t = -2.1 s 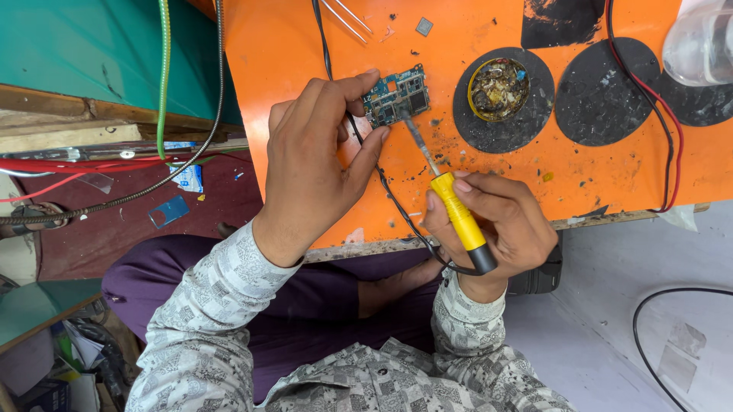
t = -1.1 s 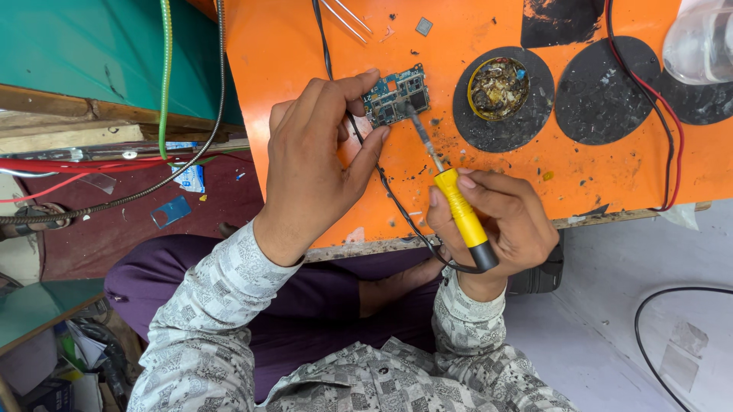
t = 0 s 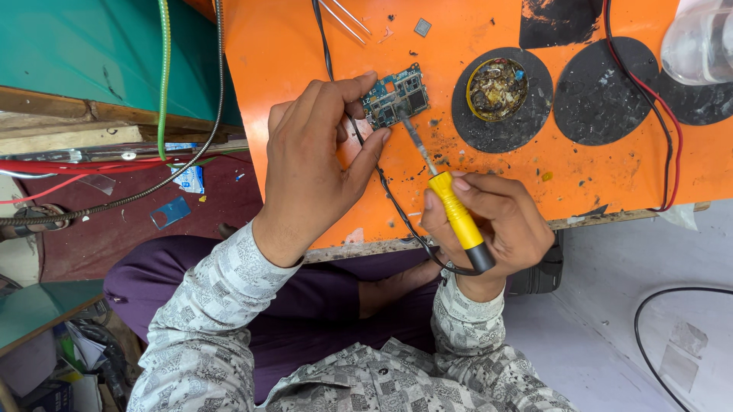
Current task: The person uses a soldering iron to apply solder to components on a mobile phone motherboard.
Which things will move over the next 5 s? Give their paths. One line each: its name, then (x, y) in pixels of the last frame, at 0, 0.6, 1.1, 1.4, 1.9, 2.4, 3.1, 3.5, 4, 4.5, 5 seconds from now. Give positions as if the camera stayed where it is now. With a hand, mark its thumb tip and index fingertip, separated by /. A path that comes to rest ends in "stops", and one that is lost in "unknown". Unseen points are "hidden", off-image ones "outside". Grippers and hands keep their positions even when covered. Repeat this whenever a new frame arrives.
yellow-handled soldering iron: (444, 189) (450, 187) (443, 191) (443, 190) (442, 191) (444, 192) (441, 194) (510, 208) (548, 217) (539, 191) (513, 188)
blue-green phone motherboard: (395, 96) (394, 96) (395, 97) (395, 97) (395, 99) (394, 98) (395, 99) (398, 103) (414, 130) hidden hidden
left hand: (386, 135)/(371, 79) (386, 136)/(370, 83) (388, 138)/(371, 85) (388, 136)/(371, 84) (387, 137)/(369, 85) (387, 139)/(370, 84) (386, 139)/(370, 84) (388, 141)/(373, 87) (397, 149)/(386, 113) (488, 127)/(511, 24) (476, 127)/(506, 51)
right hand: (427, 193)/(460, 190) (430, 192)/(463, 186) (427, 193)/(457, 189) (429, 193)/(459, 189) (424, 195)/(457, 194) (426, 194)/(459, 193) (423, 194)/(456, 195) (513, 221)/(549, 213) (580, 248)/(583, 235) (531, 185)/(558, 186) (494, 191)/(513, 192)

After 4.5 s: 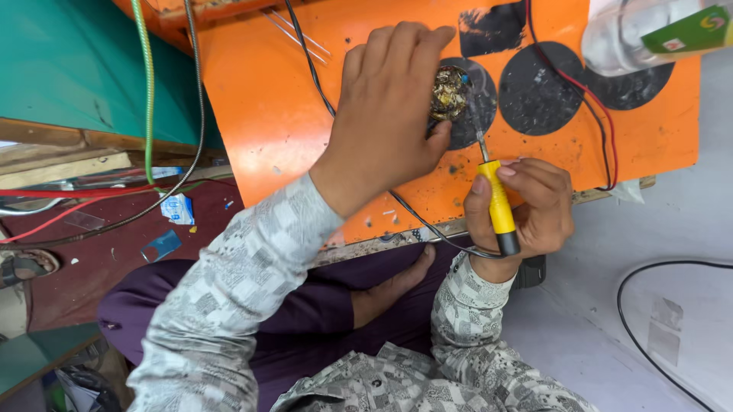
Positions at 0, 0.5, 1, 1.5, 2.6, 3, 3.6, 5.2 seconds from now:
yellow-handled soldering iron: (490, 174) (470, 175) (495, 194) (486, 164) (462, 169) (493, 200) (495, 213) (453, 160)
blue-green phone motherboard: hidden hidden hidden hidden hidden (389, 143) (385, 147) (372, 133)
left hand: (439, 123)/(441, 33) (431, 125)/(442, 57) (429, 121)/(440, 51) (431, 122)/(440, 39) (424, 118)/(430, 27) (395, 169)/(371, 64) (383, 185)/(367, 121) (363, 151)/(348, 98)
right hand: (482, 170)/(505, 168) (454, 180)/(469, 178) (480, 190)/(503, 198) (470, 163)/(500, 161) (448, 171)/(469, 176) (489, 241)/(504, 205) (542, 239)/(471, 215) (435, 176)/(451, 160)

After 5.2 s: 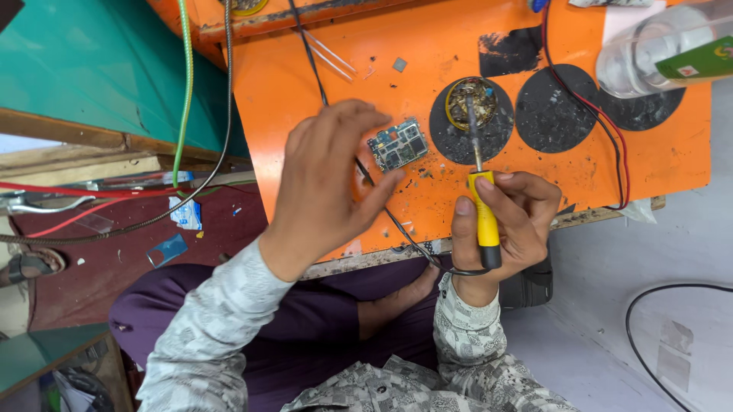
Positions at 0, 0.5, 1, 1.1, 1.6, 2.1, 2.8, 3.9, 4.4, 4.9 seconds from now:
yellow-handled soldering iron: (481, 182) (487, 181) (495, 187) (497, 190) (473, 177) (469, 178) (470, 178) (481, 178) stops
flat metal file: hidden hidden (383, 3) (467, 37) (493, 86) (491, 84) (497, 100) stops
right hand: (462, 197)/(479, 182) (469, 196)/(485, 182) (472, 201)/(493, 190) (473, 201)/(493, 192) (456, 191)/(467, 187) (450, 196)/(458, 194) (463, 192)/(472, 188) stops

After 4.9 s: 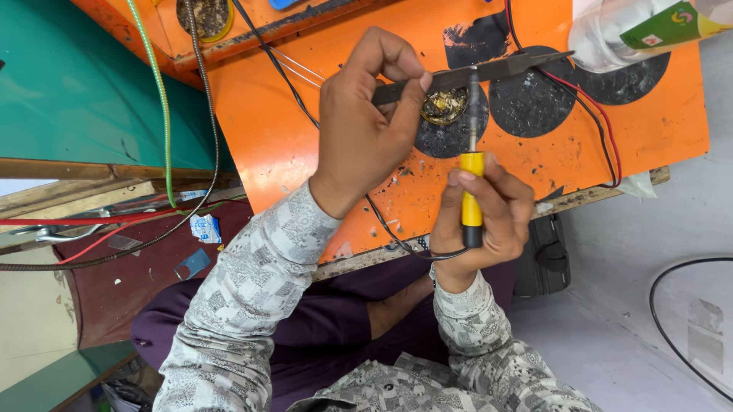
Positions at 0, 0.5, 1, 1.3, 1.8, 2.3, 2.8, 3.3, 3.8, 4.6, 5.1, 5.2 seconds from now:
yellow-handled soldering iron: (472, 160) (470, 164) (503, 191) (507, 193) (484, 166) (479, 168) (475, 171) (459, 172) (454, 172) (447, 171) (441, 173) (464, 167)
flat metal file: (472, 73) (472, 80) (455, 67) (455, 65) (472, 69) (474, 72) (480, 73) (477, 60) (472, 61) (464, 62) stops
left hand: (422, 69)/(406, 66) (433, 90)/(424, 90) (421, 70)/(401, 70) (417, 70)/(397, 67) (432, 80)/(411, 85) (420, 89)/(413, 95) (433, 85)/(408, 100) (416, 69)/(377, 78) (412, 68)/(373, 71) (408, 68)/(366, 70) stops
right hand: (452, 177)/(460, 173) (457, 177)/(469, 176) (533, 209)/(523, 196) (542, 209)/(521, 198) (469, 182)/(485, 171) (468, 181)/(481, 176) (464, 183)/(476, 181) (439, 192)/(446, 194) (437, 193)/(439, 203) (430, 191)/(428, 204) (434, 189)/(434, 201) (445, 183)/(444, 197)

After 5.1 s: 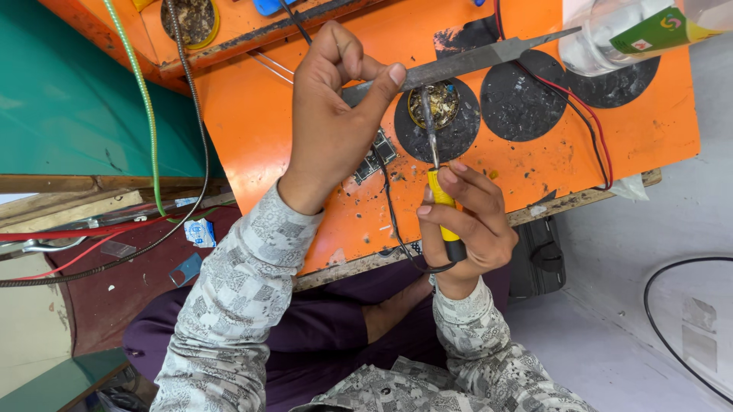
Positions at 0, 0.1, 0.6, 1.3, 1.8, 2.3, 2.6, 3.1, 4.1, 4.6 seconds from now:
yellow-handled soldering iron: (439, 177) (461, 171) (502, 186) (496, 179) (467, 167) (453, 170) (438, 197) (413, 203) (407, 217) (404, 216)
flat metal file: (458, 65) (459, 65) (446, 56) (415, 49) (396, 64) stops
left hand: (402, 73)/(358, 75) (403, 71)/(359, 77) (398, 64)/(366, 73) (371, 69)/(353, 50) (451, 411)/(486, 386) outside/(505, 405) (371, 221)/(359, 176) (353, 193)/(330, 172) (353, 179)/(327, 139) (353, 179)/(327, 137)
right hand: (432, 193)/(431, 206) (442, 188)/(442, 202) (530, 207)/(522, 192) (495, 196)/(523, 189) (461, 171)/(484, 173) (448, 181)/(474, 178) (442, 206)/(471, 194) (403, 215)/(422, 210) (396, 224)/(408, 216) (394, 225)/(405, 217)

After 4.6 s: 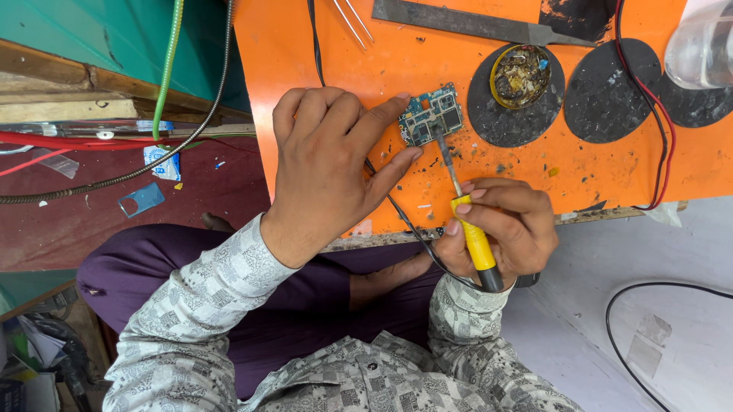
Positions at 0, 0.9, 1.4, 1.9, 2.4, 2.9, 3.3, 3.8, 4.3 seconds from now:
right hand: (450, 215)/(465, 208) (453, 209)/(468, 205) (455, 209)/(468, 203) (452, 211)/(468, 203) (451, 209)/(470, 200) (454, 208)/(471, 198) (457, 208)/(473, 198) (458, 209)/(475, 196) (453, 206)/(468, 198)

